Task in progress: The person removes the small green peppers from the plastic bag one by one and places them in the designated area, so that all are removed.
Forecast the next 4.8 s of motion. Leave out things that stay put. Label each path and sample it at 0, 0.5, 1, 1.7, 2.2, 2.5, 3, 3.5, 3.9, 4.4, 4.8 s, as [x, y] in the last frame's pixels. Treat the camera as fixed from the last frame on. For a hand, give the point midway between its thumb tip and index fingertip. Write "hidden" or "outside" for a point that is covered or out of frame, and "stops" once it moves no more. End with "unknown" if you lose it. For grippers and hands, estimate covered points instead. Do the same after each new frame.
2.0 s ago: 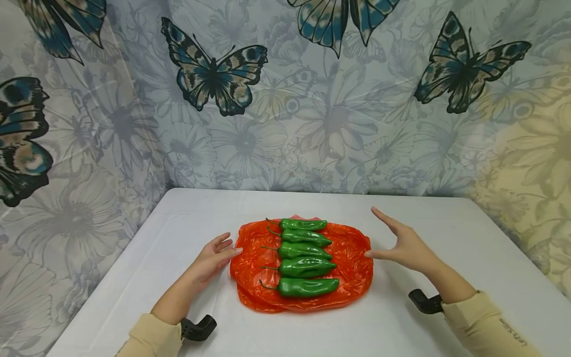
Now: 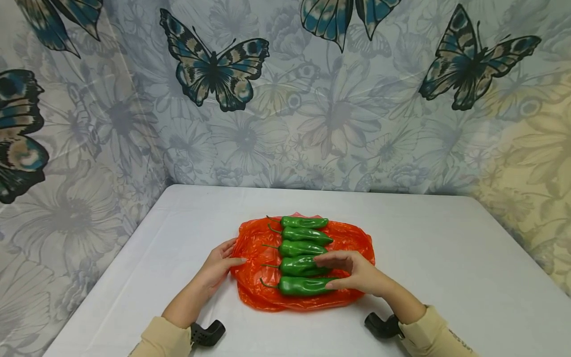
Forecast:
slender green pepper: [308, 287] [308, 287] [308, 287] [308, 286] [308, 287] [309, 287] [310, 287] [312, 285] [316, 277] [329, 261] [341, 252]
right hand: [329, 274] [327, 281] [326, 285] [325, 288] [325, 288] [325, 288] [327, 285] [330, 283] [335, 275] [349, 260] [360, 251]

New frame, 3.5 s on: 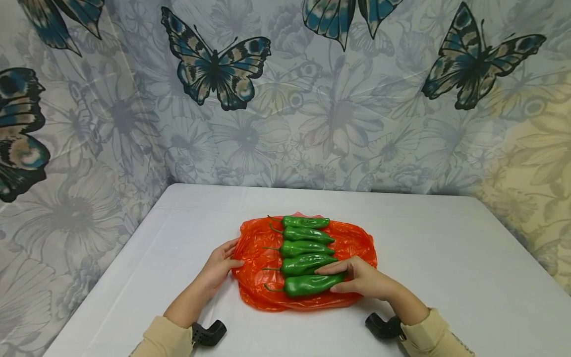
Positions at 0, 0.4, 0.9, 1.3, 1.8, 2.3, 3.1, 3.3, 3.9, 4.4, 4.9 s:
slender green pepper: [313, 285] [317, 277] [330, 261] [342, 252] [369, 230] [382, 220] [399, 216] [403, 215] [405, 218] [402, 223] [403, 227]
right hand: [331, 283] [336, 275] [350, 260] [362, 251] [388, 233] [401, 222] [418, 219] [421, 218] [423, 220] [421, 225] [421, 229]

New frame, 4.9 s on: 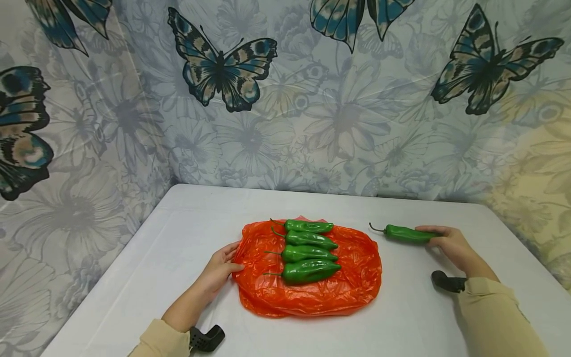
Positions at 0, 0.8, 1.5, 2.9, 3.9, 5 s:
right hand: [428, 237] [427, 236] [439, 225] [395, 216] [358, 229] [321, 246]

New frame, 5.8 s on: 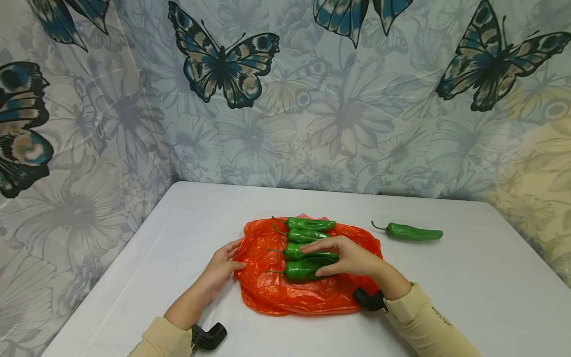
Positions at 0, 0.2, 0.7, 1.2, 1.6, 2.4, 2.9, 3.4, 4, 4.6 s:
plump green pepper: [311, 269] [311, 269] [312, 269] [311, 277] [311, 277] [312, 279] [312, 274] [314, 265] [324, 252] [345, 242]
right hand: [318, 264] [318, 266] [319, 271] [319, 276] [319, 278] [319, 277] [318, 273] [321, 264] [332, 251] [352, 241]

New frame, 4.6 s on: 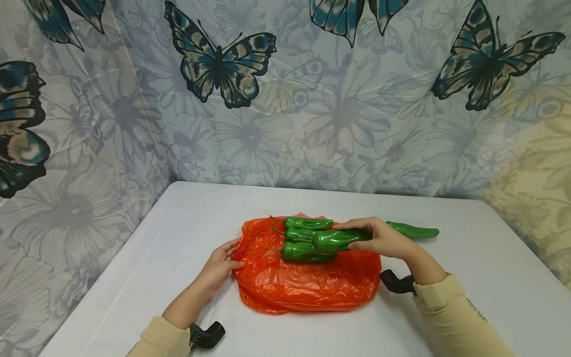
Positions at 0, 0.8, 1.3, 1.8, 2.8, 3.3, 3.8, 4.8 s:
plump green pepper: [342, 240] [369, 233] [385, 237] [408, 236] [420, 247] stops
right hand: [349, 239] [377, 234] [394, 237] [419, 237] [427, 247] stops

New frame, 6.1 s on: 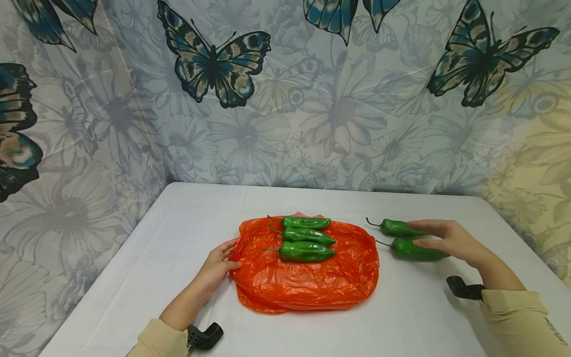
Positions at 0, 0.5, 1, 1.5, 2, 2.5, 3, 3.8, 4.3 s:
right hand: [419, 233] [414, 232] [398, 229] [385, 224] [375, 225] [364, 223] [352, 222] [327, 228] [318, 235]

